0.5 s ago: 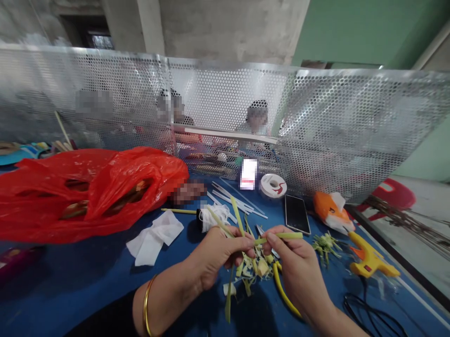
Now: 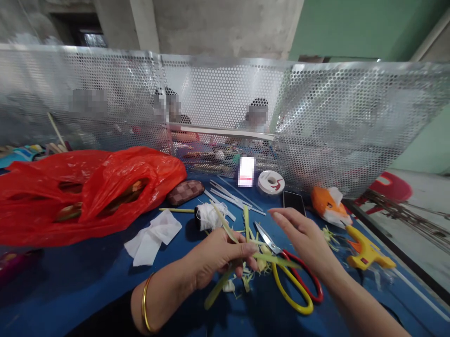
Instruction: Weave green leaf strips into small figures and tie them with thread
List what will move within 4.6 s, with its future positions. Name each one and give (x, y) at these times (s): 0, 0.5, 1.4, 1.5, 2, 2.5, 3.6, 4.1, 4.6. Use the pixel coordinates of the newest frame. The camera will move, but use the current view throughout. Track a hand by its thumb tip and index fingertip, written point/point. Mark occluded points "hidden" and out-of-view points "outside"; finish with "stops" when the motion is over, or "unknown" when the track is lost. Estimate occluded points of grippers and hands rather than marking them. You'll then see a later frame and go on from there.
green leaf strip weaving with long ends: (246, 251) (255, 248) (256, 258) (257, 259) (254, 250) (255, 256) (254, 243) (254, 244) (249, 225)
left hand: (259, 245)/(256, 256) (262, 249)/(265, 247) (268, 261)/(264, 267) (268, 260)/(266, 267) (271, 267)/(267, 273) (276, 286)/(271, 292) (263, 247)/(260, 258) (264, 245)/(262, 257) (255, 234)/(258, 225)
right hand: (271, 215)/(268, 216) (261, 224)/(263, 239) (261, 227)/(263, 241) (270, 219)/(267, 212) (251, 242)/(256, 251) (251, 251)/(256, 260) (258, 230)/(260, 241) (266, 225)/(263, 232) (240, 245)/(233, 261)

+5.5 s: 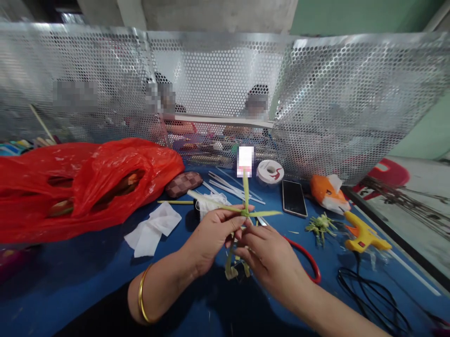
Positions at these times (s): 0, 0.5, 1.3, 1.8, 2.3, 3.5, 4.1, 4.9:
green leaf strip weaving with long ends: (245, 213) (250, 235) (256, 237) (256, 239) (256, 238) (244, 214) (251, 224) (246, 223)
left hand: (250, 218)/(254, 210) (252, 252)/(260, 263) (270, 244)/(273, 248) (267, 253)/(266, 262) (270, 256)/(271, 260) (251, 219)/(249, 215) (257, 224)/(257, 227) (249, 220)/(247, 219)
right hand: (240, 246)/(239, 255) (252, 232)/(250, 234) (254, 224)/(261, 231) (255, 227)/(260, 233) (254, 226)/(256, 234) (251, 230)/(257, 250) (260, 219)/(257, 223) (249, 225)/(247, 229)

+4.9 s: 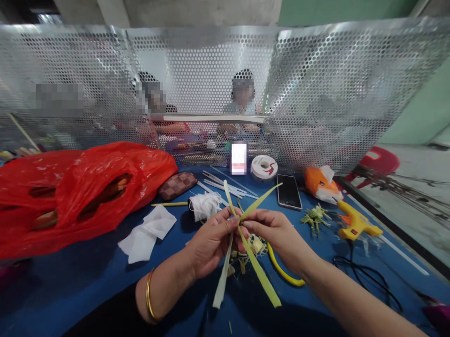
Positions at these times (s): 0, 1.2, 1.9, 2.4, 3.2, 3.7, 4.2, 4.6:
green leaf strip weaving with long ends: (238, 221) (237, 222) (243, 229) (241, 226) (236, 217) (237, 215) (234, 220) (235, 213)
left hand: (241, 218)/(240, 218) (242, 218)/(241, 220) (249, 229)/(246, 234) (244, 226)/(248, 227) (235, 212)/(243, 215) (241, 218)/(239, 208) (239, 219)/(235, 215) (236, 213)/(235, 208)
right hand: (241, 224)/(239, 228) (245, 220)/(246, 231) (250, 213)/(249, 226) (266, 198)/(270, 183) (262, 211)/(256, 214) (236, 234)/(237, 247) (237, 246)/(246, 257) (240, 219)/(240, 223)

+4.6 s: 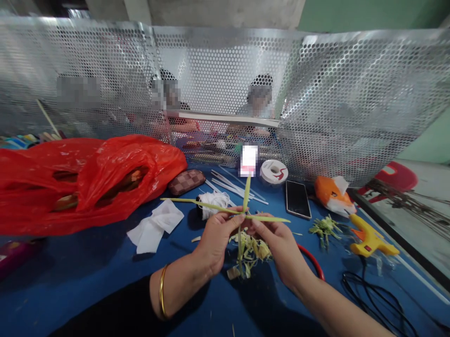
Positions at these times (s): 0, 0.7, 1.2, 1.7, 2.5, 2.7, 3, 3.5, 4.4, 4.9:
green leaf strip weaving with long ends: (245, 213) (259, 210) (241, 211) (239, 218) (245, 225) (249, 223) (253, 220) (254, 217) (249, 226) (247, 229)
left hand: (248, 214)/(245, 209) (249, 213)/(248, 202) (242, 208)/(242, 203) (244, 213)/(242, 208) (252, 222)/(255, 212) (247, 209)/(252, 206) (252, 215)/(253, 211) (241, 212)/(242, 201) (252, 226)/(249, 217) (250, 232)/(258, 229)
right hand: (251, 220)/(249, 224) (271, 207)/(271, 211) (249, 228)/(257, 256) (251, 230)/(256, 245) (257, 225)/(253, 215) (254, 225)/(256, 240) (257, 221)/(256, 229) (261, 217)/(260, 225) (256, 224)/(253, 231) (255, 229)/(257, 223)

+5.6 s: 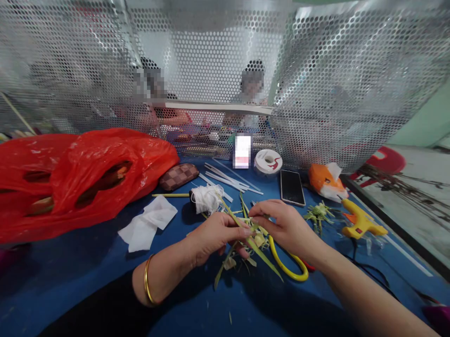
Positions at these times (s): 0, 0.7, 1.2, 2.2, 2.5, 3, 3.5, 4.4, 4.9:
green leaf strip weaving with long ends: (246, 229) (234, 222) (227, 214) (243, 224) (233, 211) (246, 224) (247, 224) (250, 228) (250, 224)
left hand: (254, 233)/(256, 237) (248, 216)/(246, 224) (234, 204)/(239, 207) (248, 214)/(256, 224) (234, 203)/(241, 207) (255, 225)/(255, 230) (256, 225)/(260, 232) (251, 228)/(255, 232) (256, 229)/(256, 232)
right hand: (254, 216)/(251, 220) (241, 253)/(228, 247) (234, 254)/(224, 245) (248, 218)/(252, 227) (248, 216)/(249, 195) (249, 221)/(250, 226) (250, 214)/(256, 223) (262, 238)/(254, 228) (253, 217)/(250, 217)

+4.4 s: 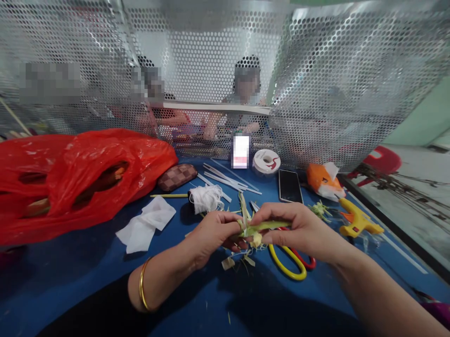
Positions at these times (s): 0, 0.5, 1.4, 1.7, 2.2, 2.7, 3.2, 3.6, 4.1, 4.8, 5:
left hand: (249, 228)/(253, 232) (254, 229)/(254, 232) (248, 226)/(252, 228) (247, 222)/(250, 225) (248, 227)/(252, 225) (251, 226)/(255, 233) (251, 228)/(257, 233) (254, 226)/(260, 237) (244, 207)/(249, 223) (251, 215)/(248, 229) (252, 218)/(249, 230)
right hand: (260, 238)/(252, 228) (251, 217)/(248, 217) (253, 215)/(248, 220) (256, 219)/(259, 227) (255, 226)/(259, 234) (256, 228)/(260, 235) (251, 225)/(255, 222) (245, 224)/(255, 229) (256, 213)/(254, 216) (253, 221)/(255, 227) (250, 221)/(252, 225)

